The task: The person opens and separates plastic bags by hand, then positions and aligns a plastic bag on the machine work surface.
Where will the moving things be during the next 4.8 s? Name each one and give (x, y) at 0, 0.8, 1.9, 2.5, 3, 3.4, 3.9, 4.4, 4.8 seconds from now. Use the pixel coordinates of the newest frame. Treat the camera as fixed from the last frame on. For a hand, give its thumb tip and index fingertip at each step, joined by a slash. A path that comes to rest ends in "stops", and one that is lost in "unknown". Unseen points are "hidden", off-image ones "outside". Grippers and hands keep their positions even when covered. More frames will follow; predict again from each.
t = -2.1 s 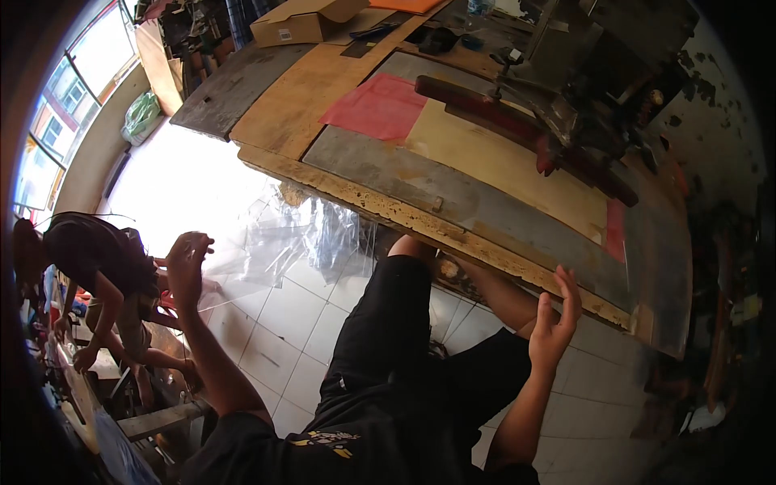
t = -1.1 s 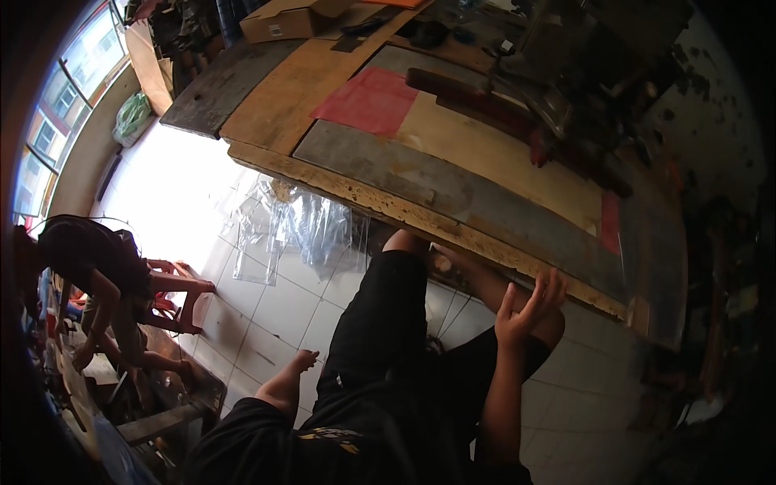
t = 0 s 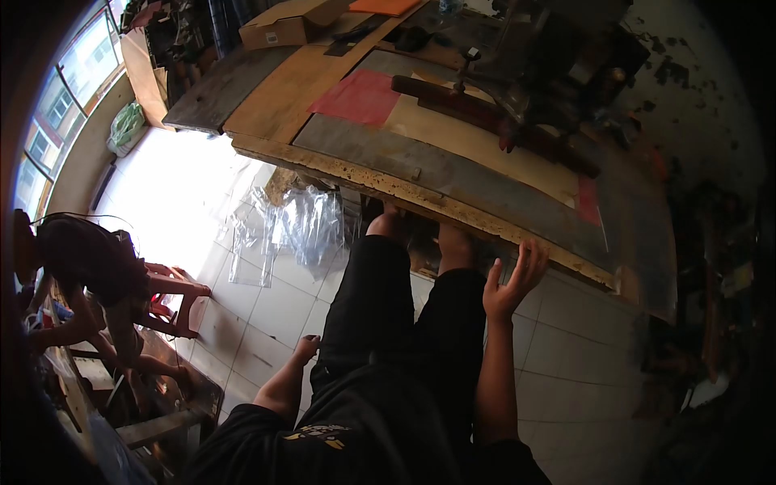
clear plastic bag: hidden hidden hidden hidden hidden (650, 241) (647, 247) (701, 261) (690, 255)
left hand: (321, 334)/(321, 337) (328, 333)/(327, 337) (333, 335)/(327, 336) (298, 276)/(291, 270) (360, 183)/(346, 154) (370, 190)/(359, 163) stops
right hand: (501, 259)/(522, 242) (500, 255)/(522, 241) (501, 257)/(522, 242) (537, 265)/(554, 247) (646, 251)/(661, 246) (642, 249)/(648, 250) (655, 253)/(657, 253) unknown

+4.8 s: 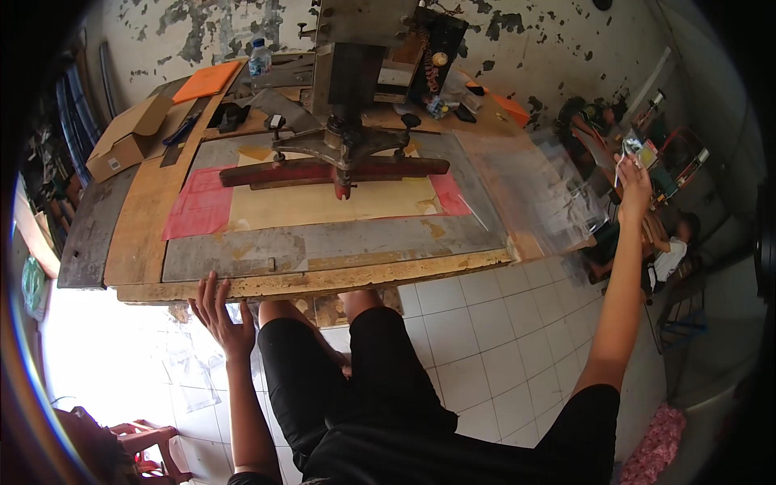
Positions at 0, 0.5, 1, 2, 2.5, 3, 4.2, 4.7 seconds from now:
clear plastic bag: (576, 188) (541, 208) (540, 217) (609, 171) (555, 186) (386, 360) (357, 349) (381, 340)
left hand: (240, 300)/(224, 280) (239, 298)/(225, 279) (239, 296)/(224, 278) (237, 302)/(224, 281) (242, 298)/(225, 277) (368, 320)/(327, 262) (279, 325)/(303, 332) (258, 305)/(262, 303)
right hand: (629, 159)/(626, 153) (579, 226)/(598, 215) (549, 269)/(548, 256) (667, 132)/(666, 129) (606, 144)/(600, 141) (388, 312)/(383, 295) (447, 284)/(441, 286) (480, 269)/(493, 262)

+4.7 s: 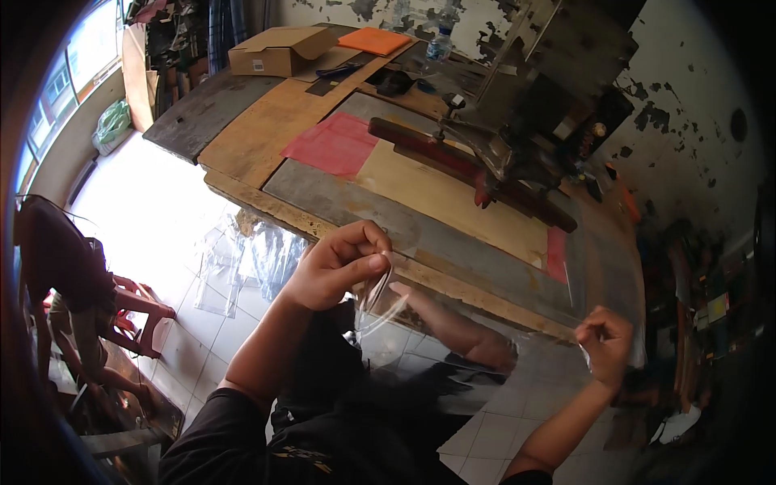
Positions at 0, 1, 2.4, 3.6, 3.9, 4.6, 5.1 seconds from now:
clear plastic bag: (467, 352) (487, 345) (437, 344) (406, 357) (404, 364) (420, 375) (428, 348)
left hand: (378, 260)/(378, 260) (415, 281)/(420, 274) (374, 265)/(363, 287) (376, 313)/(394, 350) (399, 308)/(402, 341) (415, 328)/(423, 356) (455, 368)/(460, 365)
right hand: (572, 332)/(581, 332) (566, 345)/(578, 344) (567, 358)/(568, 362) (504, 374)/(501, 371) (512, 383)/(505, 383) (521, 383)/(518, 381) (439, 391)/(474, 341)

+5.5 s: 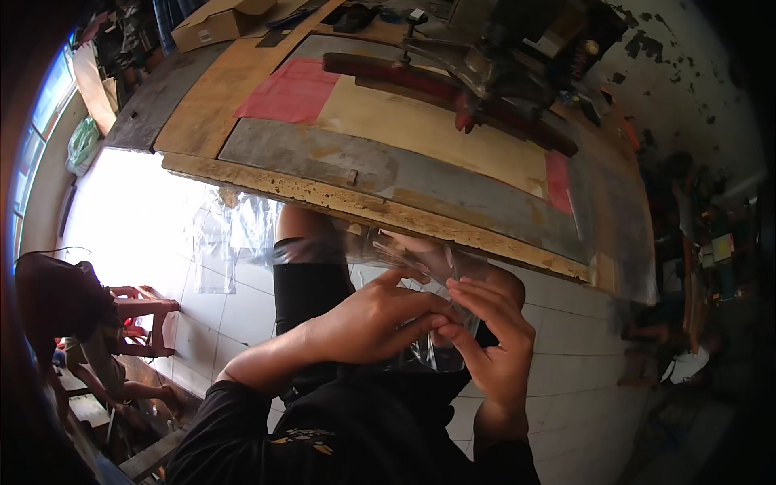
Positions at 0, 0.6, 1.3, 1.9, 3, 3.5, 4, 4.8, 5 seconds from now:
clear plastic bag: (388, 297) (376, 291) (433, 300) (451, 265) (424, 235) (425, 237) (425, 237) (421, 233) (428, 222)
left hand: (438, 327)/(449, 315) (420, 316)/(424, 300) (340, 249)/(331, 233) (371, 202)/(365, 194) (351, 169)/(350, 170) (345, 168)/(351, 167) (342, 167)/(351, 167) (345, 166)/(352, 158) (344, 163)/(348, 147)
right hand: (437, 330)/(452, 289) (435, 312)/(443, 288) (550, 292)/(542, 285) (561, 249)/(551, 249) (530, 217)/(521, 220) (527, 224)/(523, 220) (529, 224)/(524, 221) (530, 221)/(527, 218) (546, 225)/(543, 216)

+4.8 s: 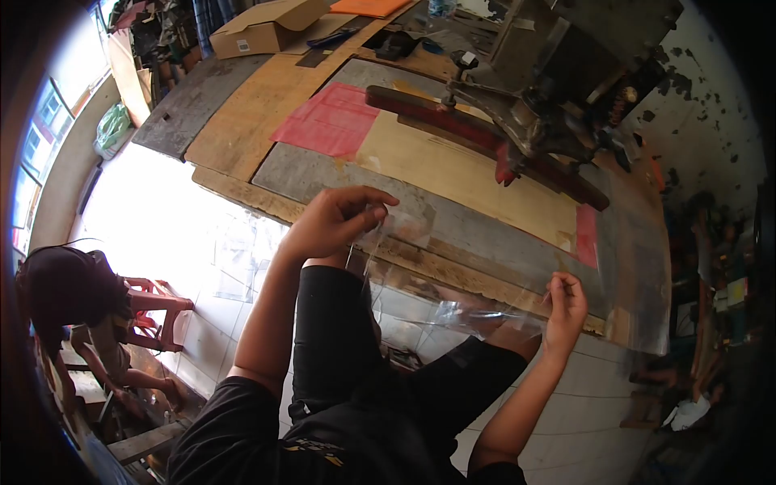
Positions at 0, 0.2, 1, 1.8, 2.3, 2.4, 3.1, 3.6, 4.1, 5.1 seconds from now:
clear plastic bag: (451, 285) (459, 276) (566, 384) (553, 336) (441, 398) (400, 436) (411, 361) (405, 354) (412, 363) (469, 352)
left hand: (383, 213)/(391, 204) (382, 209)/(388, 191) (414, 399)/(387, 376) (462, 406)/(434, 314) (322, 349)/(340, 343) (374, 362)/(386, 352) (466, 392)/(475, 381) (458, 372)/(475, 359) (455, 369)/(468, 346) (384, 301)/(372, 288)
right hand: (556, 278)/(554, 275) (572, 285)/(570, 274) (669, 432)/(697, 413) (729, 335)/(739, 320) (596, 388)/(609, 363) (558, 375)/(580, 351) (459, 393)/(483, 350) (469, 370)/(483, 346) (481, 361)/(489, 345) (588, 334)/(582, 326)

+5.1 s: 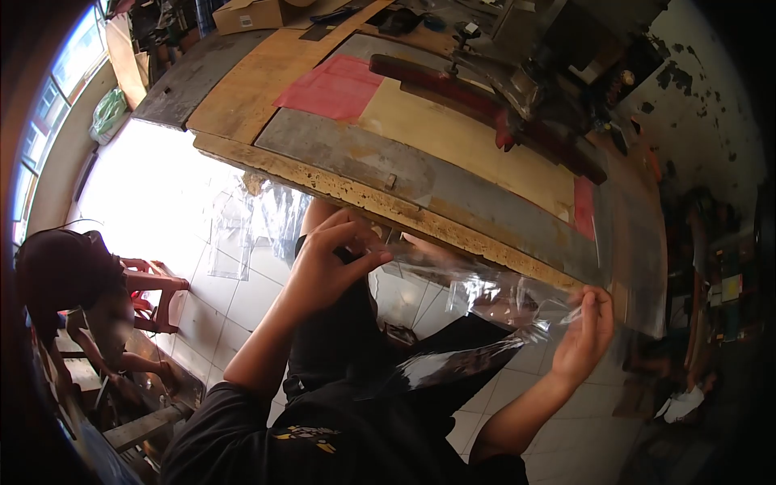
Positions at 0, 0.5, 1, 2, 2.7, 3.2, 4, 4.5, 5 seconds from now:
clear plastic bag: (473, 309) (471, 244) (472, 238) (472, 241) (474, 241) (469, 237) (459, 264) (465, 256) (477, 245)
left hand: (386, 256)/(375, 243) (420, 183)/(422, 153) (421, 187)/(421, 162) (419, 192)/(415, 184) (411, 182)/(418, 156) (409, 180)/(416, 157) (415, 190)/(424, 165) stops
right hand: (590, 295)/(584, 288) (569, 238)/(561, 235) (568, 241)/(564, 234) (567, 244)/(564, 234) (552, 260)/(553, 241) (551, 259)/(552, 256) (552, 267)/(557, 268) (557, 266)/(560, 267) (554, 272)/(556, 277)

